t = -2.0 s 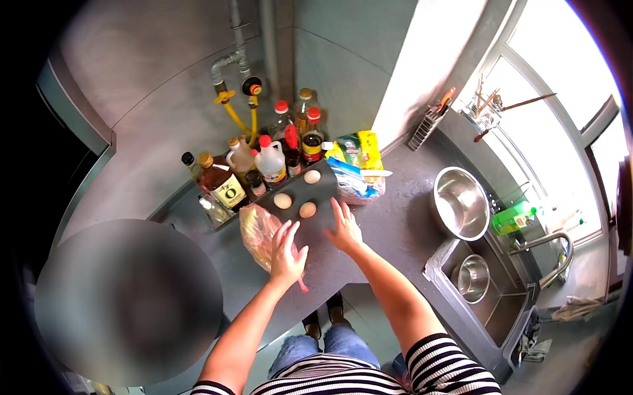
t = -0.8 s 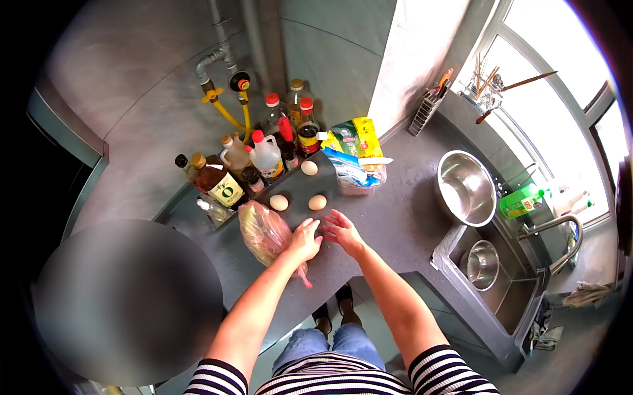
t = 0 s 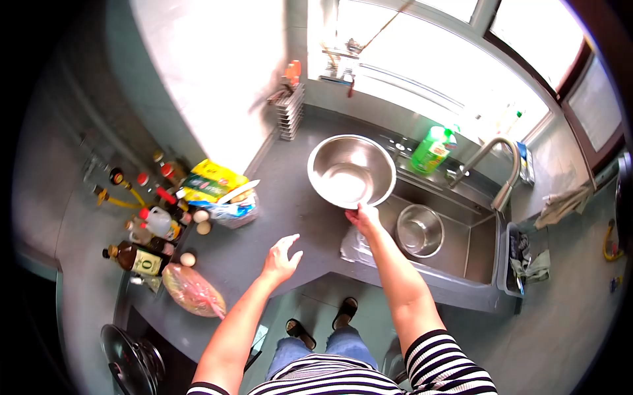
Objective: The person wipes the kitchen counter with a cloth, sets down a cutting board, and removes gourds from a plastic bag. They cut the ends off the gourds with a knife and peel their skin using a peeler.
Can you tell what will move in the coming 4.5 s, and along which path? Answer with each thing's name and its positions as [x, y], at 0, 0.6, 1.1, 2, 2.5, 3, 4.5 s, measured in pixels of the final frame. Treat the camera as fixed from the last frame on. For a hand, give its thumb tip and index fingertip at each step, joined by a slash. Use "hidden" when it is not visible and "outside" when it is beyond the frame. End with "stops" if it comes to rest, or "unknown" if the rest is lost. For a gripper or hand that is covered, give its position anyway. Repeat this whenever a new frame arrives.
large steel bowl: [351, 172] [446, 214] [442, 233] [457, 235] stops
left hand: [300, 253]/[296, 235] [417, 244]/[407, 216] [419, 241]/[399, 227] [457, 321]/[465, 310] outside outside outside
right hand: [358, 198]/[352, 202] [446, 245]/[442, 246] [450, 258]/[447, 259] [452, 331]/[474, 328] outside outside outside

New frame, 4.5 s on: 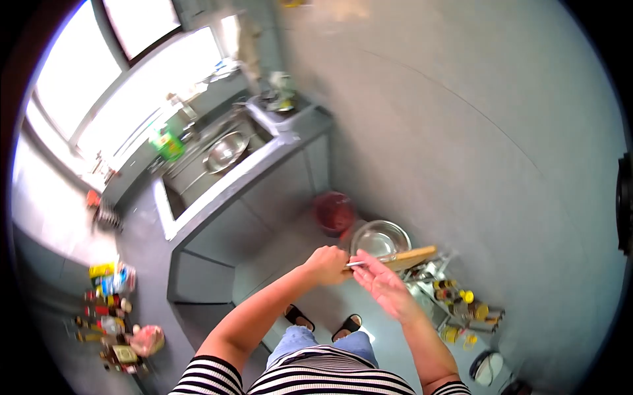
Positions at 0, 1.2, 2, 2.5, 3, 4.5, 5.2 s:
wooden cutting board: [398, 260] [203, 243] [232, 198] [229, 190] [223, 189] stops
gray-green cloth: [280, 89] [280, 89] [280, 89] [280, 89] [281, 88] [159, 246] [151, 219]
left hand: [349, 276]/[342, 268] [150, 277]/[158, 271] [188, 223]/[180, 231] [196, 194]/[182, 188] [245, 121]/[243, 115] [156, 245]/[147, 239] [148, 220]/[139, 212]
right hand: [374, 281]/[362, 252] [230, 200]/[240, 204] [260, 160]/[272, 163] [259, 141]/[270, 137] [281, 74]/[288, 74] [153, 240]/[147, 234] [145, 217]/[142, 205]

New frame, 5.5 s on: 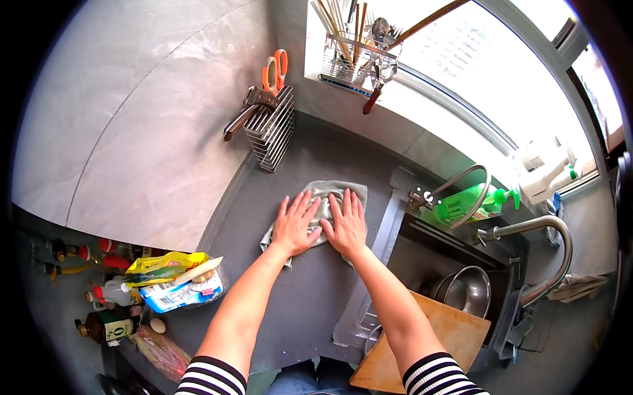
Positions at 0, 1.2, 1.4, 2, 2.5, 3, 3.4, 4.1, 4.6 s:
gray-green cloth: [318, 217] [279, 229] [310, 259] [365, 282] [333, 329] [260, 340] [207, 328] [343, 326] [485, 358]
left hand: [318, 229]/[318, 198] [256, 251]/[234, 227] [278, 273]/[264, 240] [309, 295]/[304, 266] [271, 338]/[255, 318] [245, 394]/[223, 383] outside/[218, 385] [271, 390]/[276, 383] [455, 392]/[468, 388]
right hand: [324, 220]/[334, 195] [258, 249]/[246, 225] [310, 261]/[295, 249] [358, 303]/[370, 280] [321, 351]/[320, 334] [260, 364]/[242, 352] [206, 350]/[187, 342] [348, 344]/[342, 333] [493, 369]/[497, 364]

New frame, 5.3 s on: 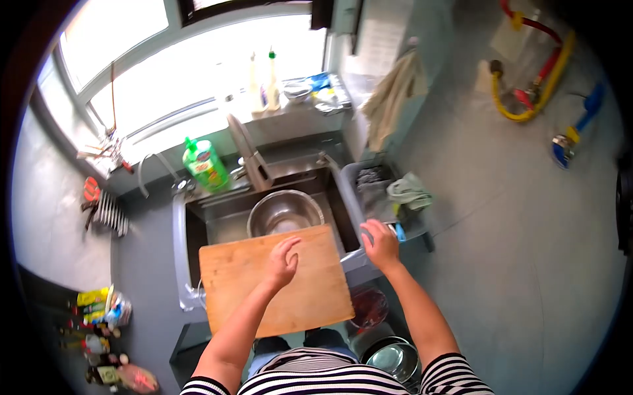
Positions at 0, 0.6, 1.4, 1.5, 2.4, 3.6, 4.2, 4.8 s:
wooden cutting board: [275, 281] [271, 284] [176, 293] [175, 294] [164, 302] stops
left hand: [295, 256]/[298, 240] [214, 287]/[197, 276] [146, 313]/[134, 308] [147, 314]/[134, 308] [133, 375]/[124, 377] [137, 374]/[135, 374] [130, 373]/[129, 376] [130, 385]/[129, 385]
right hand: [363, 235]/[364, 224] [325, 255]/[333, 237] [196, 250]/[202, 227] [197, 249]/[200, 229] [133, 347]/[127, 342] [140, 366]/[139, 365] [134, 368]/[126, 363] [134, 352]/[131, 349]

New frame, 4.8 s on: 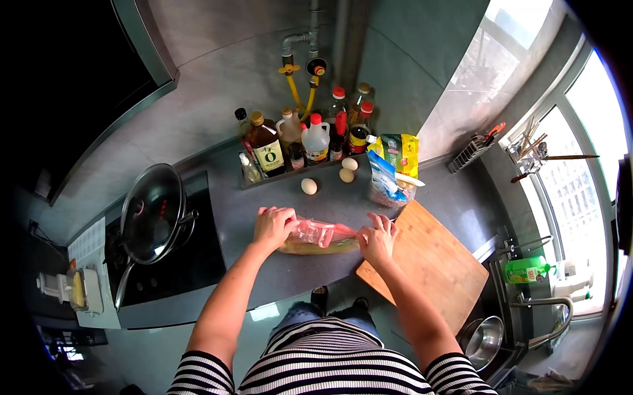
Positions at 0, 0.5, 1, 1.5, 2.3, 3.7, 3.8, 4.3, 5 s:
pink plastic bag: [318, 236] [320, 238] [316, 238] [309, 233] [327, 232] [332, 232] [328, 229] [320, 228] [321, 229]
slender green gourd: hidden hidden hidden hidden [333, 231] [398, 247] stops
thick green gourd: hidden hidden hidden hidden hidden [343, 217] [343, 217] [323, 220] [327, 218]
left hand: [297, 225]/[293, 221] [283, 227]/[291, 225] [310, 254]/[300, 254] [285, 259]/[286, 225] [316, 254]/[306, 218] [337, 241]/[335, 230] [326, 242]/[326, 222] [307, 248]/[305, 222] [328, 247]/[330, 231]
right hand: [361, 237]/[363, 230] [366, 227]/[364, 218] [335, 252]/[328, 239] [341, 249]/[330, 235] [348, 230]/[351, 226] [434, 258]/[437, 254] [434, 254]/[444, 246] [342, 219]/[339, 212] [361, 258]/[357, 243]

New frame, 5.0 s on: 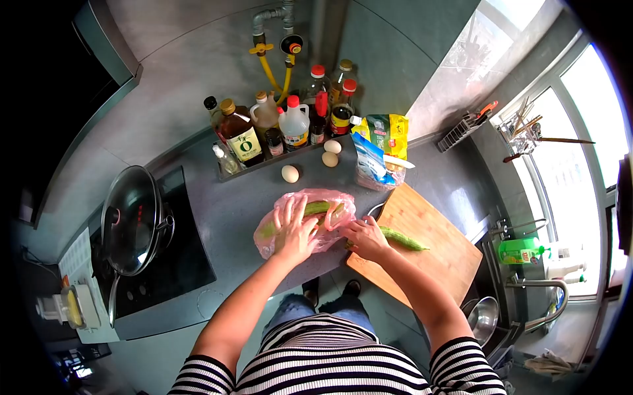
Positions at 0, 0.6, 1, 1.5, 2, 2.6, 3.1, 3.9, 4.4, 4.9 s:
pink plastic bag: [306, 221] [306, 222] [303, 218] [292, 221] [285, 219] [294, 223] [312, 217] [313, 224] [299, 225] [286, 228]
thick green gourd: [315, 208] [315, 208] [302, 214] [275, 224] [275, 220] [289, 200] [361, 171] [410, 221] stops
curved green gourd: hidden [247, 245] [247, 245] [247, 245] [247, 245] [247, 245] [247, 245] [247, 245] [278, 248] [255, 224]
left hand: [315, 240]/[316, 223] [305, 247]/[303, 226] [287, 237]/[282, 238] [259, 238]/[252, 223] [255, 226]/[256, 216] [270, 229]/[257, 206] [294, 220]/[288, 187] [352, 242]/[358, 229] [278, 257]/[272, 229] [272, 256]/[265, 246]
right hand: [351, 248]/[345, 233] [343, 237]/[340, 233] [311, 222]/[311, 215] [286, 219]/[279, 210] [289, 220]/[279, 204] [288, 211]/[283, 191] [389, 169]/[388, 158] [422, 232]/[422, 229] [292, 233]/[290, 229] [287, 219]/[280, 200]

